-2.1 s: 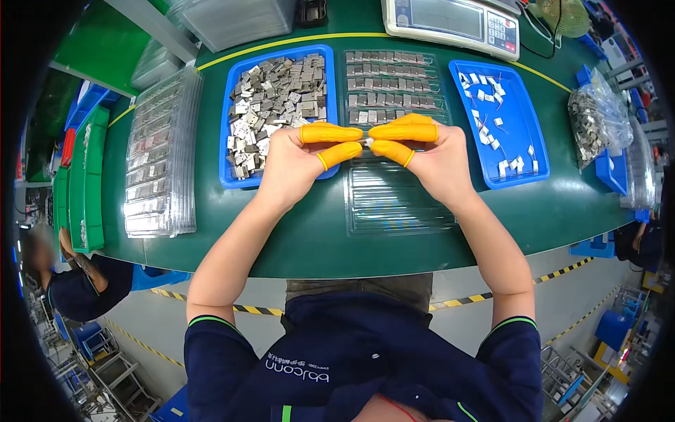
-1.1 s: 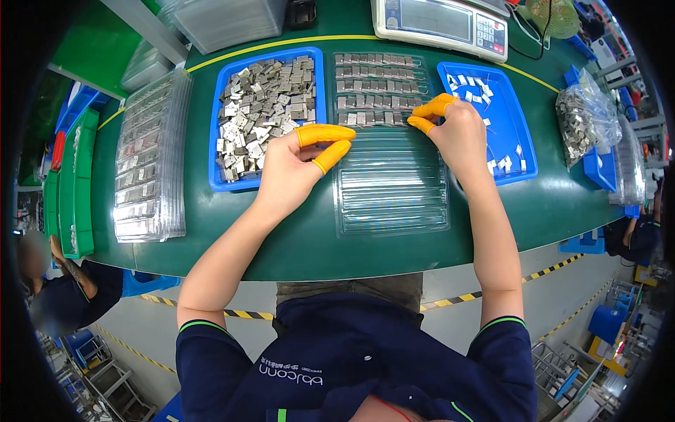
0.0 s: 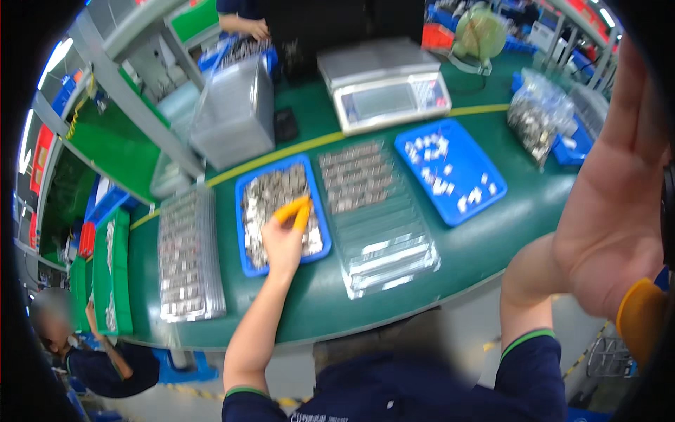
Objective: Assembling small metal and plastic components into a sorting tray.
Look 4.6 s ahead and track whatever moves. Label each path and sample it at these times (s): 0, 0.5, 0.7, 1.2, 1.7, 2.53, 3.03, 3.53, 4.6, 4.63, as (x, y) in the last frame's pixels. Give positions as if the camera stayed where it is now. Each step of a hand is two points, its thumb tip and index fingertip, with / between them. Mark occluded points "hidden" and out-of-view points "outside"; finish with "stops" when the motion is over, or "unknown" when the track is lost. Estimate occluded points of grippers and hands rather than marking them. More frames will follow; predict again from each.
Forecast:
small metal shell: hidden hidden hidden hidden hidden (304, 194) (343, 212) (349, 215) (388, 186) (390, 185)
white plastic insert with wire: hidden hidden hidden hidden (446, 155) (449, 132) (355, 207) (355, 212) (387, 186) (390, 186)
left hand: (305, 210)/(304, 199) (289, 196)/(282, 179) (289, 203)/(284, 186) (284, 202)/(280, 186) (293, 193)/(288, 182) (301, 191)/(297, 184) (342, 221)/(339, 208) (343, 222)/(341, 209) (342, 213)/(337, 198) (340, 214)/(336, 199)

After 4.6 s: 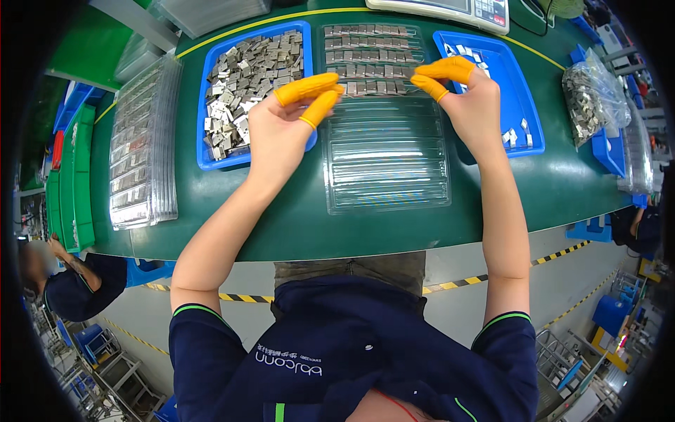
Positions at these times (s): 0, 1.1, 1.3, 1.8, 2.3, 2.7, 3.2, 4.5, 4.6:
small metal shell: hidden hidden hidden (274, 58) (340, 100) (351, 101) (354, 106) (336, 105) (332, 98)
white plastic insert with wire: hidden (488, 91) (490, 86) (477, 61) (405, 72) (365, 99) (364, 106) hidden hidden
left hand: (336, 102)/(334, 81) (265, 77)/(256, 58) (266, 75)/(258, 61) (271, 68)/(260, 58) (337, 107)/(332, 91) (344, 111)/(340, 94) (345, 116)/(343, 97) (338, 116)/(340, 120) (331, 111)/(336, 113)
right hand: (420, 84)/(422, 75) (493, 96)/(496, 87) (496, 85)/(498, 77) (481, 69)/(480, 55) (415, 76)/(415, 62) (378, 102)/(376, 85) (373, 113)/(371, 96) (360, 138)/(368, 98) (362, 134)/(367, 101)

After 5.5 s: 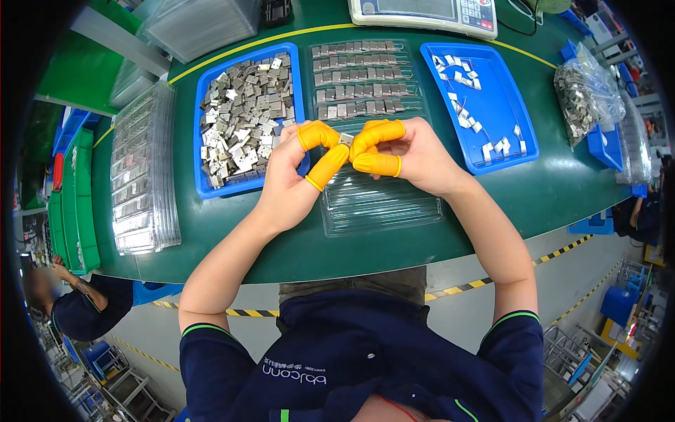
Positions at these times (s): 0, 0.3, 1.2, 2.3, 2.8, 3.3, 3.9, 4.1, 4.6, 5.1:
small metal shell: (346, 139) (354, 142) (404, 88) (391, 87) (406, 88) (406, 73) (394, 69) (400, 71) (405, 100) hidden
left hand: (341, 158)/(338, 148) (347, 160)/(344, 150) (396, 92)/(402, 90) (355, 86)/(345, 78) (388, 87)/(389, 65) (397, 85)/(397, 73) (386, 76)/(389, 69) (390, 80)/(395, 73) (407, 145)/(394, 99) (406, 149)/(403, 107)
right hand: (361, 164)/(351, 151) (366, 169)/(359, 150) (418, 96)/(416, 81) (405, 97)/(405, 83) (413, 88)/(407, 76) (417, 96)/(409, 81) (422, 89)/(430, 72) (417, 96)/(422, 81) (427, 106)/(428, 97) (426, 110)/(423, 99)

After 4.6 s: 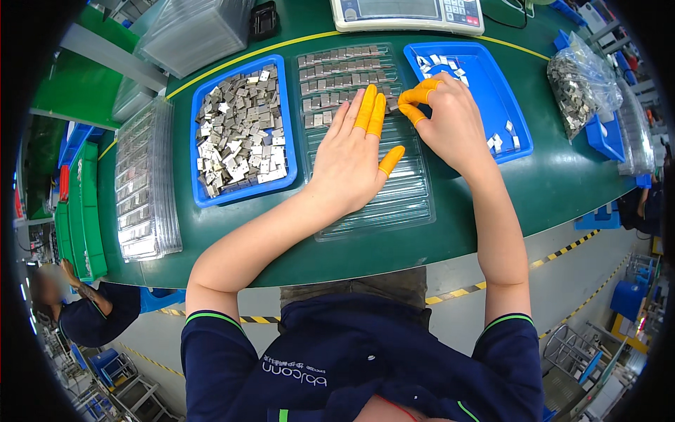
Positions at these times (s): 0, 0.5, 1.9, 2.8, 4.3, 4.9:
white plastic insert with wire: hidden hidden hidden hidden (326, 128) (323, 142)
left hand: (395, 148)/(380, 103) (394, 152)/(390, 110) (309, 136)/(313, 113) (251, 141)/(249, 128) (300, 152)/(295, 130) (303, 155)/(300, 135)
right hand: (414, 107)/(415, 99) (415, 112)/(411, 101) (443, 95)/(449, 87) (451, 93)/(453, 84) (339, 136)/(338, 113) (337, 150)/(329, 129)

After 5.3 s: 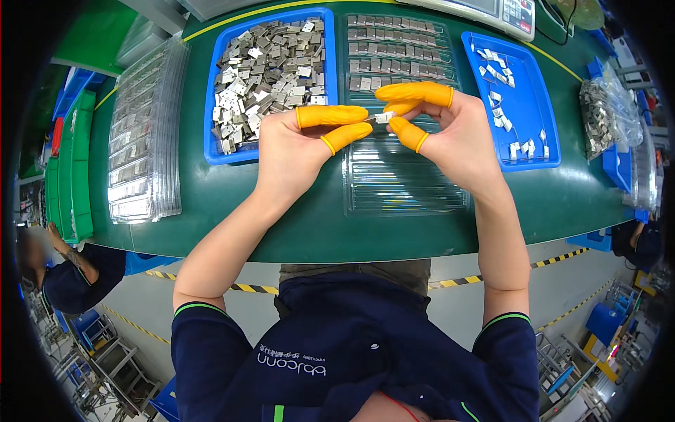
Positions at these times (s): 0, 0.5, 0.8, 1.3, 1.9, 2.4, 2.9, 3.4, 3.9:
small metal shell: (371, 118) (384, 164) (389, 227) (381, 243) (344, 188) (348, 200) (330, 186) (361, 111) (359, 122)
white plastic insert with wire: (384, 117) (395, 161) (398, 224) (389, 238) hidden hidden hidden hidden hidden
left hand: (360, 131)/(359, 113) (373, 174)/(373, 156) (378, 229)/(379, 212) (371, 236)/(376, 218) (346, 185)/(347, 198) (357, 211)/(355, 207) (333, 186)/(336, 197) (402, 243)/(404, 207) (390, 253)/(404, 230)
right hand: (401, 125)/(389, 94) (413, 171)/(398, 144) (413, 232)/(403, 202) (389, 246)/(387, 224) (362, 203)/(360, 177) (371, 219)/(366, 186) (364, 199)/(355, 183) (391, 127)/(387, 113) (388, 137)/(383, 123)

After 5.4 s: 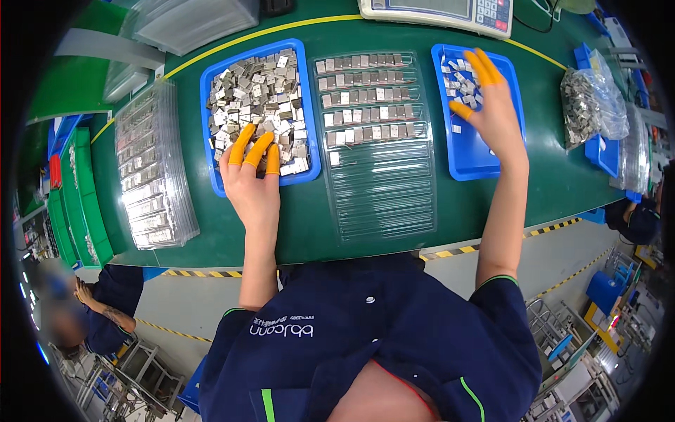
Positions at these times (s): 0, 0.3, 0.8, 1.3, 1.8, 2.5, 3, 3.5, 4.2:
small metal shell: hidden hidden (287, 148) (306, 168) (354, 192) (357, 211) (358, 247) (347, 149) (346, 150)
white plastic insert with wire: hidden hidden (486, 108) (454, 130) (378, 187) (364, 212) (361, 247) hidden hidden
left hand: (273, 154)/(267, 137) (266, 152)/(259, 137) (282, 163)/(276, 142) (307, 182)/(307, 166) (350, 205)/(345, 188) (342, 220)/(343, 205) (345, 252)/(348, 240) (268, 186)/(262, 173) (267, 144)/(257, 132)
right hand: (471, 92)/(481, 71) (467, 106)/(464, 86) (487, 112)/(491, 98) (454, 145)/(460, 130) (385, 192)/(388, 174) (372, 219)/(373, 202) (361, 258)/(357, 243) (361, 159)/(361, 150) (481, 133)/(491, 125)

